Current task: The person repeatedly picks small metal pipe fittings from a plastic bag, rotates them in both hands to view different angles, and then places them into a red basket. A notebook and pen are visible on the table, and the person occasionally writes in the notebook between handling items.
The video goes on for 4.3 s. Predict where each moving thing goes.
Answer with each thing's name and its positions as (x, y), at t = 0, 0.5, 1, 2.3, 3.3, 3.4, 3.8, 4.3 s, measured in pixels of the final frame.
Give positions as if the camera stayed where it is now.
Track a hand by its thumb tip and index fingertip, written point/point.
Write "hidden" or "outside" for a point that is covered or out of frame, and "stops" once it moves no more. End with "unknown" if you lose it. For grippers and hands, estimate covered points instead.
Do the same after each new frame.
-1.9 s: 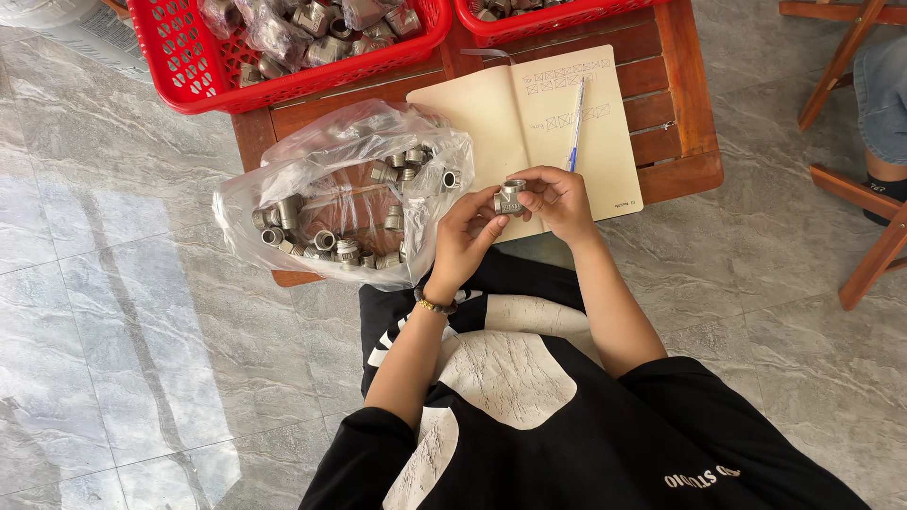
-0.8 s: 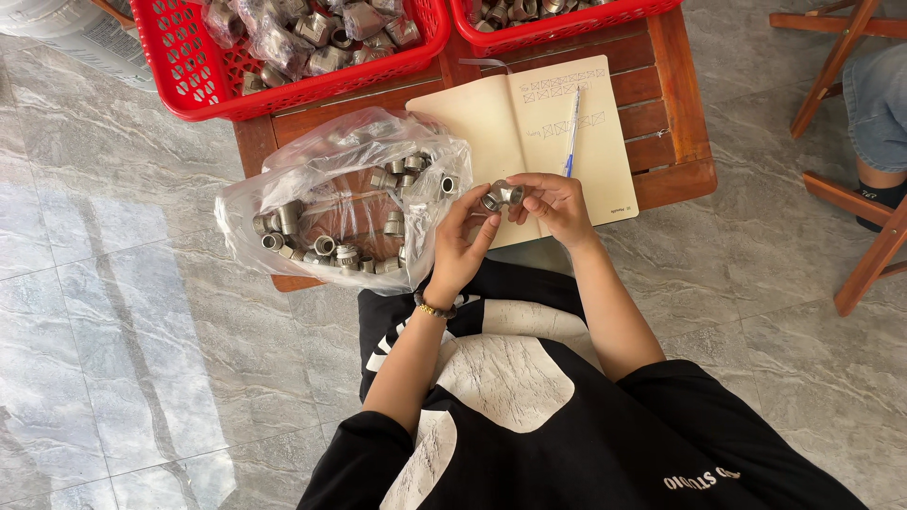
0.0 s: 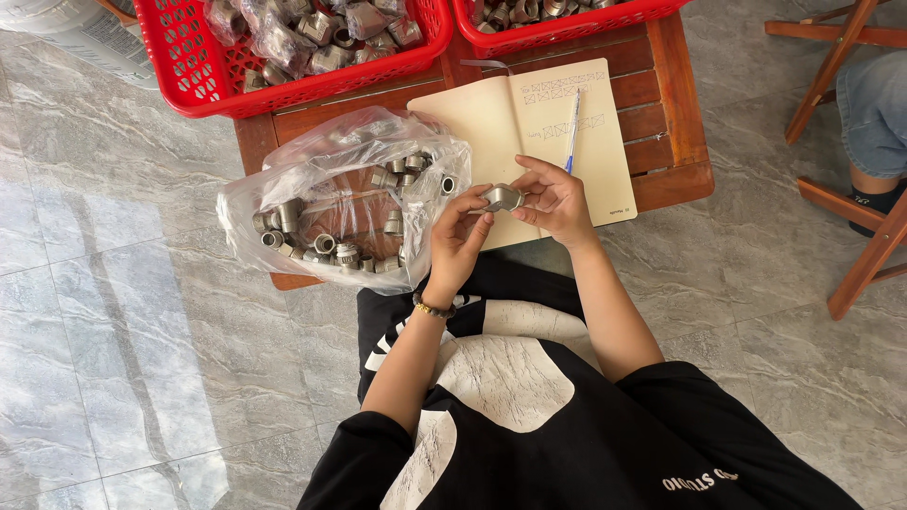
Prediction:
short metal elbow fitting: (503, 198) (505, 201) (495, 208) (510, 197) (487, 112) (447, 66) hidden hidden
blue and white pen: (572, 132) (572, 132) (572, 132) (572, 132) (572, 132) (572, 132) (572, 132) (565, 157)
left hand: (490, 213)/(488, 200) (498, 218)/(487, 188) (498, 220)/(487, 186) (499, 217)/(488, 187) (499, 222)/(504, 214) stops
right hand: (505, 214)/(512, 156) (511, 212)/(511, 182) (493, 220)/(493, 189) (501, 212)/(500, 183) (524, 100)/(489, 95) (484, 48)/(440, 51) (412, 69)/(403, 26) (552, 141)/(574, 94)

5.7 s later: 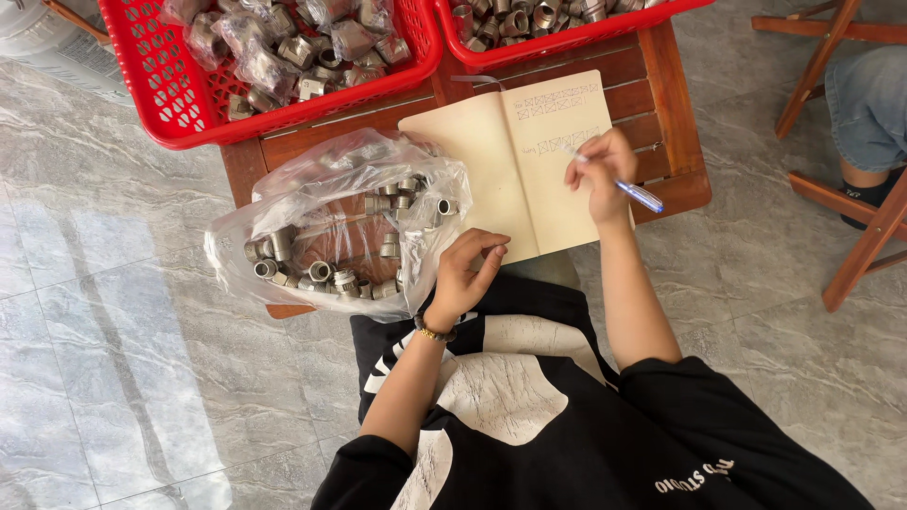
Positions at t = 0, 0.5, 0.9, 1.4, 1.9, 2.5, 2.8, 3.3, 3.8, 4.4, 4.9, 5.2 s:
long metal elbow fitting: (279, 245) (279, 245) (279, 245) (279, 245) (279, 245) (272, 248) (268, 250) (439, 179) (505, 217) (488, 217) stops
blue and white pen: (619, 184) (594, 190) (588, 192) (543, 180) (566, 187) stops
left hand: (500, 244)/(509, 238) (501, 244)/(509, 238) (501, 245)/(510, 239) (502, 245)/(510, 239) (500, 246)/(506, 248) (512, 239)/(517, 230) (509, 242)/(514, 230) (499, 242)/(503, 230) (492, 241)/(481, 207) stops
right hand: (579, 153)/(586, 152) (563, 168)/(564, 170) (560, 168)/(560, 173) (548, 171)/(537, 150) (463, 191)/(442, 179) (269, 258)/(263, 262) (260, 249)/(261, 253) (451, 207)/(455, 163) (508, 232)/(518, 206) (494, 226)/(498, 198) (491, 234)/(490, 206) (497, 229)/(501, 201)

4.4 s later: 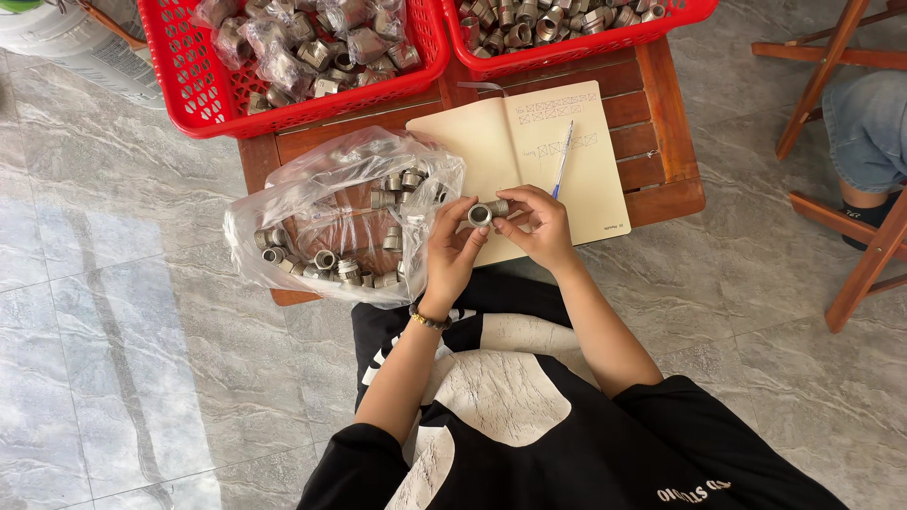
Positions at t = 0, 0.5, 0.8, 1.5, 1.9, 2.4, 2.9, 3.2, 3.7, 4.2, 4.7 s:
right hand: (492, 219)/(496, 192) (488, 226)/(488, 198) (495, 220)/(499, 195) (493, 219)/(499, 193) (483, 223)/(485, 200) (486, 226)/(498, 223) (493, 216)/(497, 196) (494, 215)/(493, 193) (499, 212)/(500, 193) (491, 224)/(491, 200) (487, 214)/(476, 193)

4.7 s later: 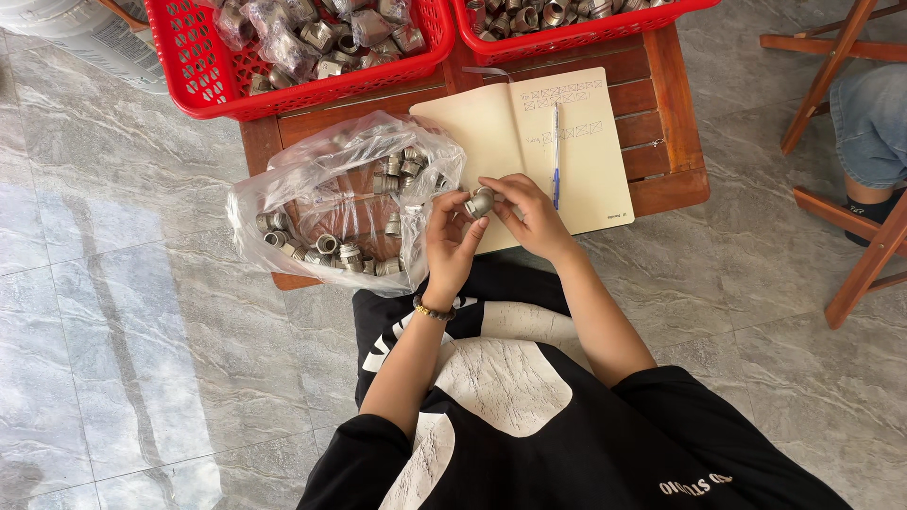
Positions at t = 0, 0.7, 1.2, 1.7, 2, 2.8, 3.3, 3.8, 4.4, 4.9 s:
long metal elbow fitting: (479, 203) (492, 200) (501, 199) (500, 204) (502, 203) (493, 204) (498, 200) (507, 211) (508, 200) (505, 111)
left hand: (485, 214)/(467, 190) (487, 217)/(477, 191) (493, 221)/(482, 188) (493, 220)/(484, 191) (494, 219)/(482, 192) (486, 216)/(479, 197) (490, 215)/(478, 188) (502, 222)/(490, 192) (503, 220)/(499, 204) (503, 222)/(508, 211)
right hand: (491, 201)/(480, 179) (502, 203)/(499, 176) (503, 206)/(514, 158) (502, 216)/(506, 170) (497, 215)/(497, 189) (494, 211)/(495, 184) (508, 192)/(511, 183) (523, 185)/(508, 194) (502, 200)/(502, 181) (521, 84)/(506, 71)

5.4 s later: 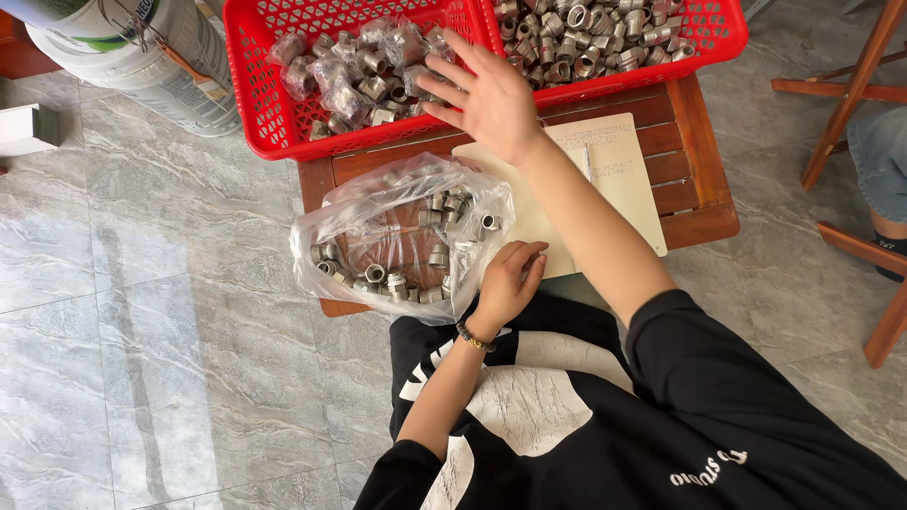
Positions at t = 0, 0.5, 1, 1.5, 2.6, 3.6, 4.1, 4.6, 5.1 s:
blue and white pen: (590, 163) (599, 192) (765, 154) (639, 187) (629, 214) (571, 198) (566, 188) stops
left hand: (542, 258)/(546, 248) (546, 255)/(552, 248) (546, 256)/(552, 249) (546, 256)/(554, 250) (549, 257)/(557, 250) (546, 256)/(554, 251) (547, 259)/(546, 259) (546, 271)/(545, 275) (549, 269)/(547, 268)
right hand: (475, 46)/(441, 28) (588, 191)/(593, 161) (746, 157)/(757, 153) (610, 176)/(619, 157) (605, 190)/(603, 191) (578, 195)/(569, 179) (506, 229)/(486, 217) (479, 246)/(480, 239) (459, 238)/(470, 217)

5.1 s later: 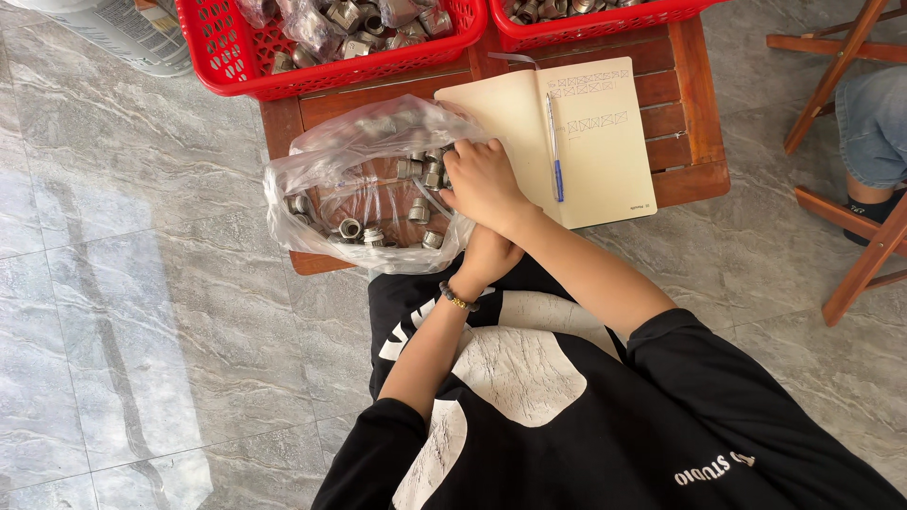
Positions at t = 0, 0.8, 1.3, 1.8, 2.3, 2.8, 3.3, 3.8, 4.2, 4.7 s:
threaded metal elbow fitting: hidden (555, 168) (535, 206) (540, 203) (543, 202) (545, 205) (535, 202) (536, 203) (538, 201) (533, 209)
left hand: (533, 224)/(531, 223) (530, 216)/(538, 208) (533, 219)/(531, 190) (532, 216)/(523, 190) (536, 219)/(527, 196) (543, 225)/(530, 201) (527, 213)/(521, 192) (529, 214)/(520, 199) (535, 217)/(522, 189) (530, 216)/(524, 197)
right hand: (439, 190)/(451, 167) (567, 168)/(573, 153) (541, 221)/(545, 188) (542, 217)/(547, 186) (546, 210)/(550, 185) (547, 214)/(549, 187) (548, 223)/(546, 201) (539, 220)/(540, 185) (539, 217)/(549, 176) (537, 222)/(543, 191)

